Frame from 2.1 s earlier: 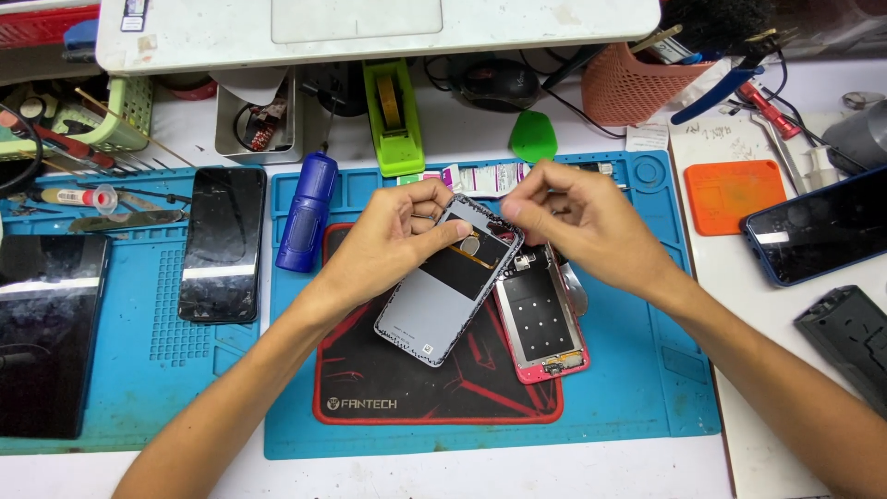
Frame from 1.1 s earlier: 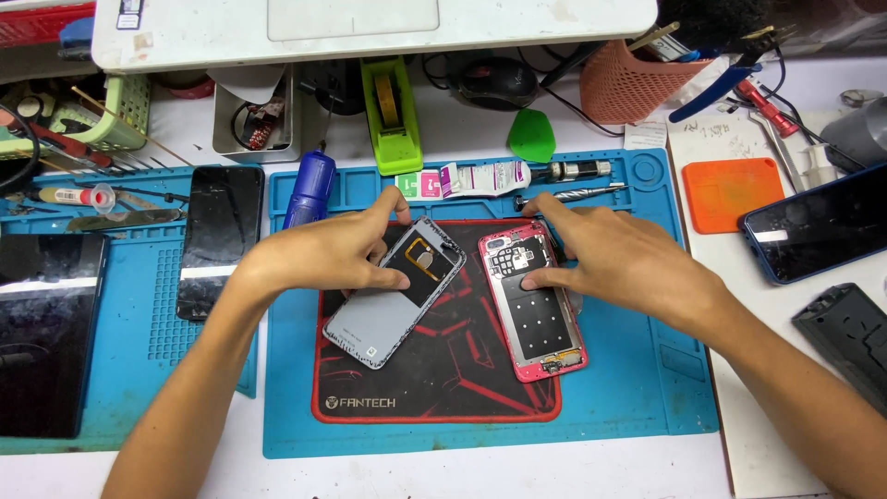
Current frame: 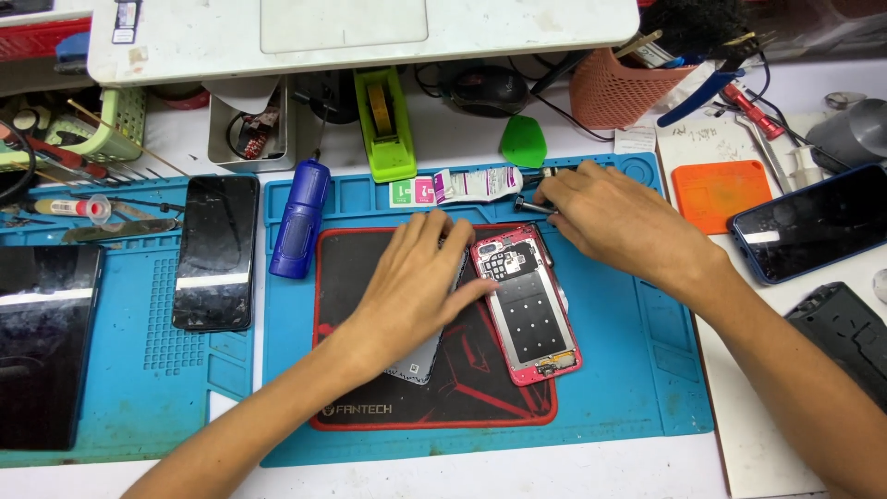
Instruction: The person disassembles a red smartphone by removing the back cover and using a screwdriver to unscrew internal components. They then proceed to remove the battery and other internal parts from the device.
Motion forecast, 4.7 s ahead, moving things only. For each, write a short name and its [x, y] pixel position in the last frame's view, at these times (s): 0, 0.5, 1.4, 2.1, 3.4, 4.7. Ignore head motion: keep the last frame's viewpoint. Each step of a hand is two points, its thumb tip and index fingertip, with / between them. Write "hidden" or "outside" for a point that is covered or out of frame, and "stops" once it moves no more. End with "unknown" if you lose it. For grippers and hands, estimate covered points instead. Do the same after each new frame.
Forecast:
gray precision screwdriver: [549, 211] [539, 180] [507, 211] [505, 210] [507, 211] [497, 211]
left hand: [492, 290]/[469, 245] [507, 309]/[471, 245] [505, 323]/[467, 253] [505, 326]/[464, 256] [505, 325]/[464, 256] [500, 315]/[462, 254]
right hand: [558, 222]/[543, 202] [541, 191]/[561, 130] [503, 222]/[514, 182] [503, 219]/[512, 183] [499, 221]/[521, 188] [502, 205]/[507, 186]

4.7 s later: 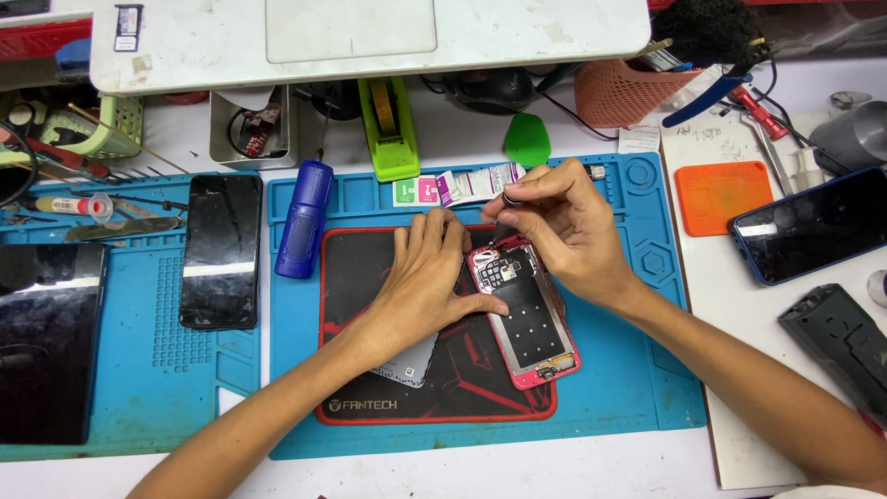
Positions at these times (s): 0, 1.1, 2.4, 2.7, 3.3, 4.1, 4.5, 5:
gray precision screwdriver: [503, 220] [507, 197] [509, 213] [504, 236] [499, 252] [514, 260] [531, 269] [529, 267]
left hand: [502, 317]/[465, 256] [479, 261]/[477, 241] [438, 189]/[432, 208] [450, 210]/[453, 223] [477, 240]/[473, 255] [484, 245]/[482, 258] [484, 252]/[483, 268] [484, 246]/[477, 264]
right hand: [507, 213]/[513, 195] [512, 206]/[518, 147] [500, 221]/[521, 207] [500, 242]/[478, 201] [486, 239]/[483, 234] [499, 214]/[494, 225] [624, 181]/[626, 185] [615, 168]/[597, 182]

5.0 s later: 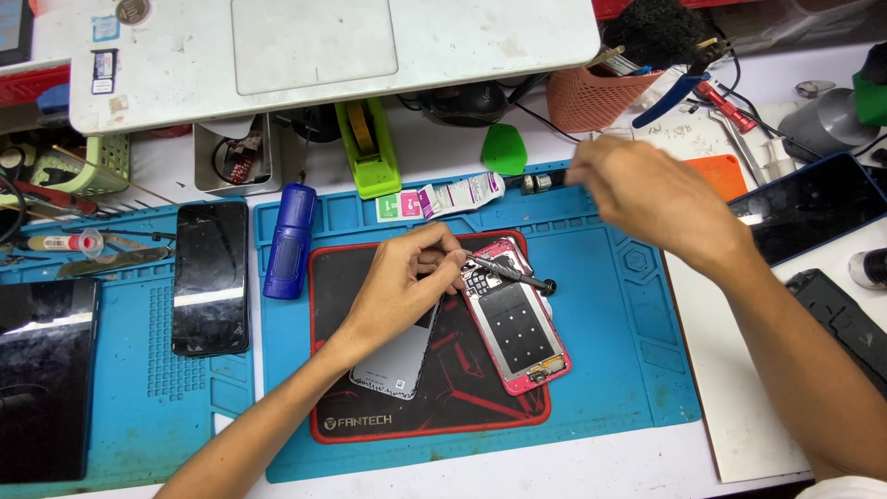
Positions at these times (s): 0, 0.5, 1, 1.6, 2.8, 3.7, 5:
gray precision screwdriver: [507, 273] [493, 214] [507, 219] [515, 219] [531, 223] [482, 251] [465, 277]
black and red Fantech mouse pad: [427, 337] [427, 337] [425, 340] [425, 345] [430, 363] stops
left hand: [463, 255]/[457, 274] [421, 218]/[427, 226] [410, 251]/[416, 257] [408, 269]/[407, 281] [436, 238]/[439, 235] [475, 323]/[470, 272] [468, 310]/[465, 271]
right hand: [584, 171]/[570, 185] [511, 228]/[501, 224] [510, 240]/[503, 220] [522, 245]/[516, 213] [530, 234]/[512, 213] [482, 260]/[486, 205] [442, 298]/[451, 271]

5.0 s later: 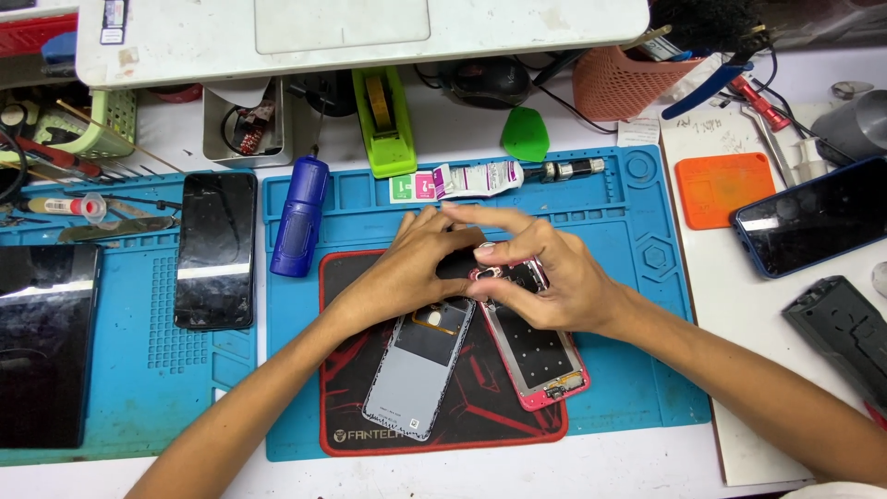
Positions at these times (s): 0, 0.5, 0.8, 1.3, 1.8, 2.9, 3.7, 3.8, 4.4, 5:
gray precision screwdriver: [486, 262] [489, 245] [495, 239] [489, 232] [506, 217] [487, 259] [480, 265] [480, 267] [475, 262] [520, 204]
left hand: [480, 298]/[479, 257] [476, 305]/[475, 260] [469, 298]/[465, 261] [467, 286]/[464, 258] [459, 230]/[459, 227] [456, 222]/[448, 224] [464, 272]/[468, 270] [464, 274]/[468, 269] [462, 289]/[461, 277] [456, 223]/[461, 225]
right hand: [461, 284]/[473, 255] [492, 247]/[500, 230] [482, 262]/[498, 225] [494, 237]/[492, 214] [517, 214]/[533, 191] [482, 272]/[486, 256] [481, 276]/[484, 264] [477, 286]/[479, 263] [479, 272]/[473, 255] [532, 202]/[547, 180]

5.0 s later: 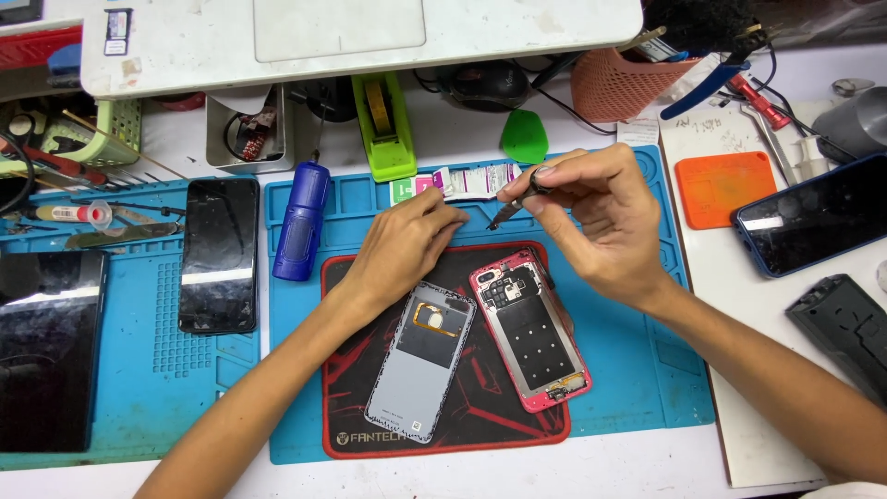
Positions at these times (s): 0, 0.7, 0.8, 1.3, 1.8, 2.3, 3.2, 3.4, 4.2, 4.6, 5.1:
red smartphone body: [531, 331] [534, 328] [534, 329] [511, 289] [490, 275] [490, 283] [487, 286] [487, 290] [488, 291] [479, 290] [418, 241]
gray precision screwdriver: [517, 202] [546, 174] [548, 172] [578, 163] [543, 190] [531, 189] [520, 199] [528, 203] [500, 189] [553, 141] [507, 169]
left hand: [455, 223]/[461, 225] [547, 355]/[505, 243] [549, 350]/[501, 240] [509, 268]/[489, 232] [486, 232]/[494, 210] [490, 246]/[500, 227] [492, 252]/[502, 227] [492, 255]/[490, 232] [490, 254]/[491, 225] [486, 247]/[503, 227] [393, 197]/[407, 179]
right hand: [529, 201]/[544, 178] [561, 172]/[588, 146] [564, 167]/[590, 141] [593, 135]/[625, 76] [556, 186]/[578, 167] [543, 188]/[570, 175] [537, 195]/[551, 185] [520, 211]/[559, 185] [494, 213]/[512, 145] [535, 160]/[539, 137] [498, 183]/[486, 168]

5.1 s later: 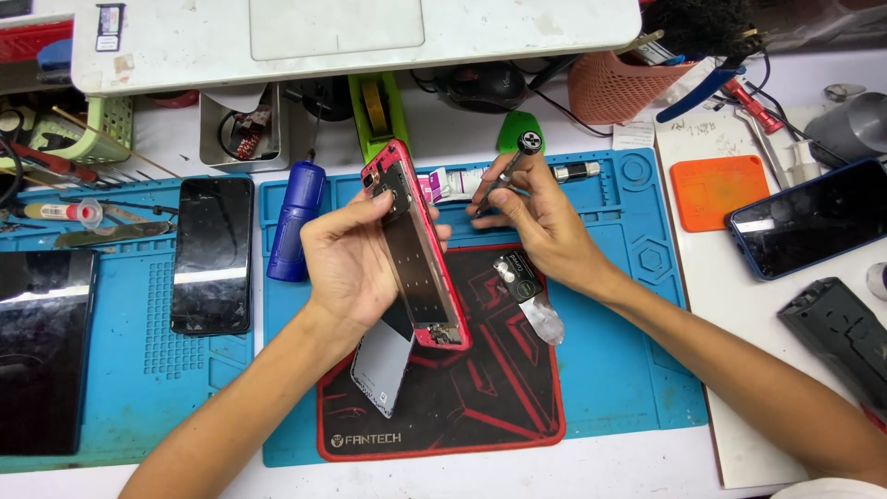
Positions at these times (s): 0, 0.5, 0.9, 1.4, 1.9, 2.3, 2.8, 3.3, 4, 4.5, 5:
gray phone back cover: [387, 349] [387, 349] [396, 354] [481, 350] [595, 296] stops
red smartphone body: [416, 247] [422, 248] [425, 270] [417, 251] [484, 317] [486, 317] [486, 313] [497, 337] [525, 286] stops
gray precision screwdriver: [504, 175] [524, 165] [499, 254] [526, 224] [587, 168] [550, 165] [519, 194] [560, 171] [497, 224] [497, 238] [484, 225]
left hand: [391, 202]/[405, 184] [401, 203]/[411, 184] [405, 220]/[420, 203] [393, 203]/[407, 187] [493, 270]/[508, 252] [493, 270]/[503, 251] [476, 256]/[508, 250] [499, 293]/[494, 284] [490, 274]/[486, 270] [486, 280]/[500, 258] [486, 280]/[499, 258]
right hand: [496, 189]/[484, 174] [512, 177]/[506, 163] [457, 268]/[486, 249] [494, 263]/[517, 227] [570, 202]/[607, 197] [542, 189]/[516, 175] [514, 218]/[542, 172] [549, 188]/[604, 129] [498, 238]/[528, 207] [484, 248]/[527, 220] [465, 259]/[500, 199]

